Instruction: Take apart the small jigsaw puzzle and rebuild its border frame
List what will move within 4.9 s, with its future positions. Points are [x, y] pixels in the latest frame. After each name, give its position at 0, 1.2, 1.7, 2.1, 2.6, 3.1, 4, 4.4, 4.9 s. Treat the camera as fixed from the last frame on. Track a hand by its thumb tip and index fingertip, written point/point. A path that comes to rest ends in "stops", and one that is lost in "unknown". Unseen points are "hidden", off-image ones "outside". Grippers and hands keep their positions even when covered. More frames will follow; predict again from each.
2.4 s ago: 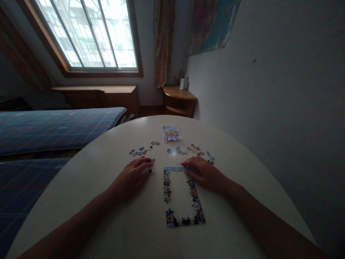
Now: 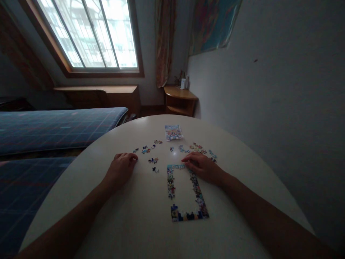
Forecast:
multicolored jigsaw edge piece: [135, 159] [166, 181] [169, 182] [169, 185] [169, 181] [168, 182] [173, 198] [171, 198] hidden
left hand: [134, 159]/[137, 159] [165, 179]/[163, 182] [161, 182]/[166, 180] [166, 186]/[167, 187] [168, 181]/[168, 180] [170, 185]/[169, 187] [163, 193]/[175, 183] [165, 191]/[174, 186] [170, 218]/[178, 181]
right hand: [186, 163]/[182, 163] [171, 186]/[168, 181] [173, 189]/[169, 182] [174, 189]/[172, 186] [172, 182]/[169, 182] [169, 187]/[166, 181] [174, 197]/[171, 198] [173, 199]/[171, 199] [174, 200]/[172, 198]

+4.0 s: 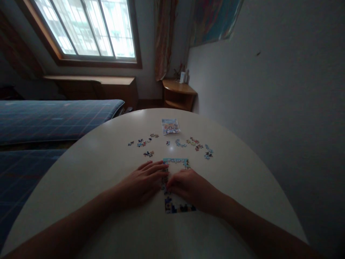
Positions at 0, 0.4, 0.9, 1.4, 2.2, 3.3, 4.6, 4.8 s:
left hand: [157, 185]/[170, 176] [160, 183]/[169, 179] [164, 209]/[173, 174] [163, 211]/[174, 174] [163, 206]/[174, 175] [160, 188]/[169, 189] [164, 192]/[170, 185] [164, 191]/[170, 185]
right hand: [168, 189]/[165, 190] [168, 191]/[165, 191] [169, 192]/[167, 190] [168, 190]/[166, 194] [170, 192]/[167, 195] [171, 198]/[167, 192] [168, 196]/[171, 195] [168, 196]/[170, 193]

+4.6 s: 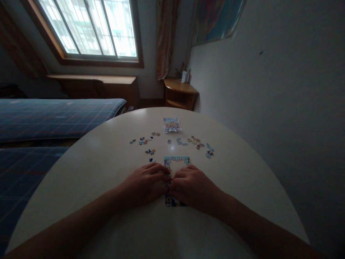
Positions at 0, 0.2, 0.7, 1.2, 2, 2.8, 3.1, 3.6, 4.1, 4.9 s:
left hand: [165, 189]/[171, 183] [165, 188]/[171, 183] [166, 185]/[170, 183] [165, 188]/[170, 183] [167, 188]/[170, 182] [155, 180]/[170, 181] [152, 181]/[169, 182] [154, 181]/[168, 182] [158, 196]/[174, 191] [159, 194]/[173, 192]
right hand: [169, 193]/[172, 192] [169, 193]/[171, 190] [171, 197]/[171, 189] [169, 195]/[170, 188] [172, 196]/[170, 192] [175, 198]/[171, 196] [175, 195]/[171, 192] [174, 195]/[170, 193] [197, 154]/[198, 144] [199, 155]/[200, 146]

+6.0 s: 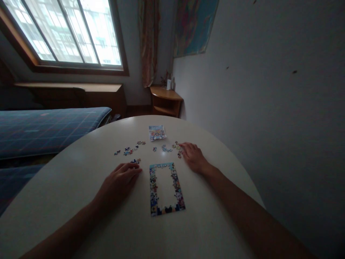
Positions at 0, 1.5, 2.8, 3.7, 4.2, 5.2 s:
left hand: [137, 174]/[142, 171] [136, 166]/[139, 167] [126, 162]/[127, 160] [130, 162]/[129, 161] [126, 155]/[126, 154] [129, 155]/[133, 151]
right hand: [183, 151]/[180, 146] [171, 161]/[168, 151] [189, 152]/[185, 151] [188, 151]/[184, 150] stops

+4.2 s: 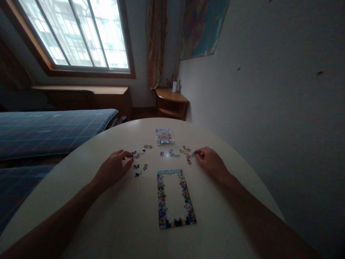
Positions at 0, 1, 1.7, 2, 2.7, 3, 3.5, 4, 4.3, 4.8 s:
left hand: [133, 160]/[132, 158] [136, 159]/[139, 155] [137, 159]/[138, 158] [137, 160]/[138, 158] [137, 160]/[139, 158] [143, 166]/[148, 165] [152, 191]/[163, 183] [142, 164]/[143, 167] [124, 153]/[124, 154] [124, 156]/[123, 156]
right hand: [197, 155]/[194, 154] [196, 155]/[193, 154] [195, 155]/[192, 154] [194, 155]/[192, 153] [188, 153]/[184, 151] [181, 160]/[177, 156] [180, 161]/[173, 155] [180, 163]/[174, 159] [183, 161]/[178, 157] [187, 156]/[183, 151]

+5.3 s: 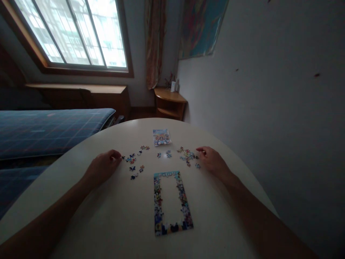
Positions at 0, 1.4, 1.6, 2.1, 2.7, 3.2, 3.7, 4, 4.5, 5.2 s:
blue patterned jigsaw piece: [191, 155] [191, 155] [191, 155] [191, 155] [191, 155] [191, 155] [190, 157] [189, 158] [189, 160] [168, 172]
left hand: [120, 158]/[120, 157] [147, 176]/[153, 174] [146, 176]/[153, 175] [146, 176]/[153, 175] [146, 176]/[153, 175] [146, 176]/[153, 175] [146, 176]/[153, 175] [146, 176]/[153, 175] [147, 176]/[153, 175] [150, 184]/[157, 182]
right hand: [201, 152]/[195, 151] [199, 158]/[196, 158] [199, 164]/[199, 163] [200, 168]/[195, 164] [199, 165]/[196, 163] [193, 156]/[190, 154] [190, 161]/[187, 156] [190, 162]/[188, 158] [190, 165]/[187, 160] [170, 173]/[166, 171]

